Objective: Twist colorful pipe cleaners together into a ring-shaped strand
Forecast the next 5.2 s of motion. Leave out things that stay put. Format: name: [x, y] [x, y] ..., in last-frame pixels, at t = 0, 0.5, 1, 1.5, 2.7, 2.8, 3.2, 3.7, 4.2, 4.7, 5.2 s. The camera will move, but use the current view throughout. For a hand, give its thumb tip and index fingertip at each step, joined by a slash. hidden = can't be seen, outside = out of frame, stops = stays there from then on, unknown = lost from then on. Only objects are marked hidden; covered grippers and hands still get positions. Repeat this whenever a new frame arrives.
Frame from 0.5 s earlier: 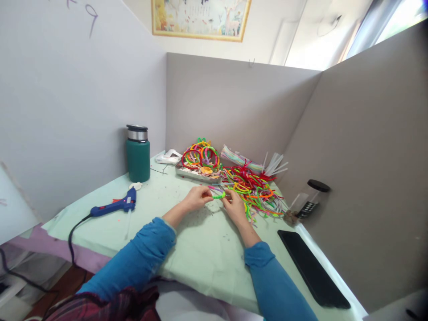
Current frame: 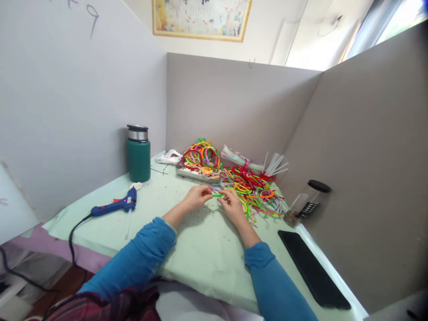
multicolored pipe cleaner ring: [217, 194] [217, 193] [217, 194] [216, 194] [215, 193] [215, 193] [210, 190] [190, 197] [194, 200] [195, 197] [211, 192]
left hand: [212, 197]/[211, 197] [211, 195]/[214, 194] [212, 195]/[214, 194] [212, 196]/[212, 196] [209, 199]/[209, 202] [210, 200]/[209, 203] [211, 202]/[209, 204] [211, 200]/[214, 200] [209, 204]/[209, 203] [209, 205]/[209, 204] [205, 199]/[208, 201]
right hand: [220, 198]/[219, 193] [222, 196]/[220, 193] [222, 197]/[219, 194] [222, 197]/[219, 194] [236, 196]/[233, 196] [235, 194]/[232, 195] [200, 149]/[203, 152] [195, 167]/[198, 171] [204, 181]/[205, 187] [208, 184]/[207, 189] [237, 188]/[232, 190]

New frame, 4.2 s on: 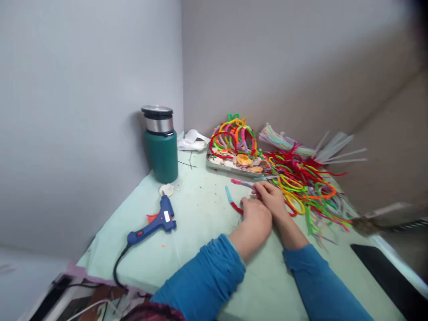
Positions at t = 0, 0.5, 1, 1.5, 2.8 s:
multicolored pipe cleaner ring: [238, 203] [238, 200] [265, 199] [262, 205] [252, 197]
left hand: [263, 213]/[259, 208] [263, 214]/[260, 210] [268, 216]/[267, 215] [266, 223]/[263, 222] [251, 203]/[251, 208]
right hand: [256, 184]/[254, 190] [261, 187]/[257, 191] [310, 196]/[295, 195] [313, 203]/[313, 198] [290, 165]/[290, 161]

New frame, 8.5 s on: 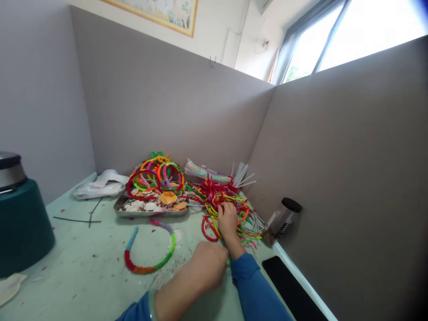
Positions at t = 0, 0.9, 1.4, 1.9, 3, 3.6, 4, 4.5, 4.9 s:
red pipe cleaner: hidden [250, 212] [227, 212] [207, 212] [207, 293] [205, 303] [200, 308] [198, 309] [204, 309]
left hand: [222, 266]/[222, 264] [224, 239]/[227, 239] unknown

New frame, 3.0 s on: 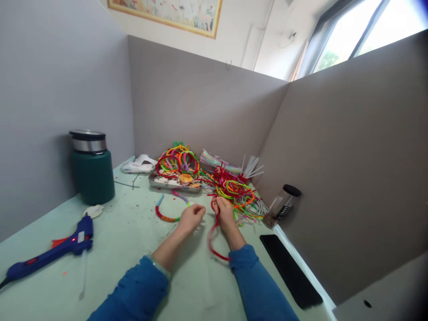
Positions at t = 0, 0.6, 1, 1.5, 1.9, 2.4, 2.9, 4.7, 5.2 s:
red pipe cleaner: [211, 239] [209, 245] [205, 246] [204, 247] [208, 248] [211, 249] [216, 243] [209, 239] [211, 214]
left hand: [205, 209]/[205, 212] [198, 209]/[197, 211] [197, 210]/[197, 213] [198, 211]/[198, 213] [195, 209]/[196, 210] [196, 213]/[195, 215] [193, 211]/[195, 213] unknown
right hand: [218, 197]/[213, 202] [205, 206]/[201, 213] [202, 207]/[200, 207] [203, 207]/[202, 210] [202, 207]/[202, 211] [201, 211]/[202, 215] [204, 211]/[206, 214] [199, 216]/[199, 220] [208, 201]/[204, 202]

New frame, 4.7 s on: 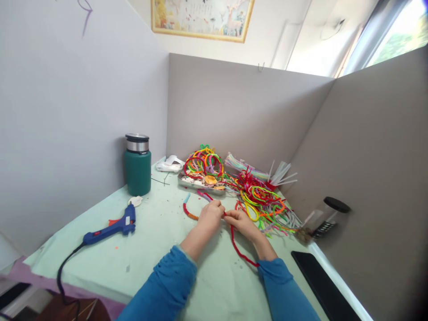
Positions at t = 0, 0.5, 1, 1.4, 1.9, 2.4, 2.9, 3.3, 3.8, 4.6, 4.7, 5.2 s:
red pipe cleaner: [234, 243] [237, 218] [232, 209] [236, 211] [237, 212] [236, 211] [233, 211] [235, 212] [235, 202] [238, 202] [239, 202] [253, 205]
right hand: [224, 218]/[224, 222] [234, 204]/[229, 205] [235, 204]/[229, 205] [239, 204]/[233, 206] [241, 204]/[236, 207] [240, 203]/[236, 207] [237, 205]/[236, 213] [237, 205]/[237, 213] [233, 207]/[232, 214] [234, 207]/[236, 216] [235, 206]/[237, 215] [238, 205]/[238, 212]

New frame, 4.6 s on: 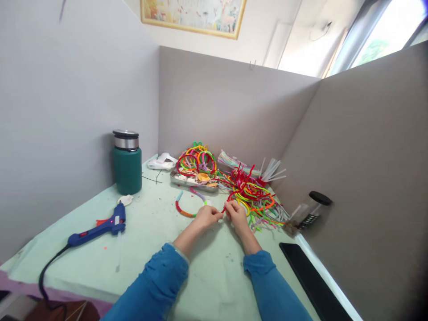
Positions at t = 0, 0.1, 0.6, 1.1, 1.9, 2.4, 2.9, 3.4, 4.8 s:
red pipe cleaner: [230, 198] [231, 198] [244, 201] [244, 218] [247, 202] [234, 193] [233, 194] [231, 190] [232, 189]
left hand: [222, 215]/[220, 221] [222, 217]/[220, 221] [215, 208]/[215, 213] [209, 197]/[209, 201] [220, 210]/[220, 202] [223, 205]/[220, 209] [222, 203]/[222, 204] [222, 211]/[218, 211] [218, 206]/[218, 212]

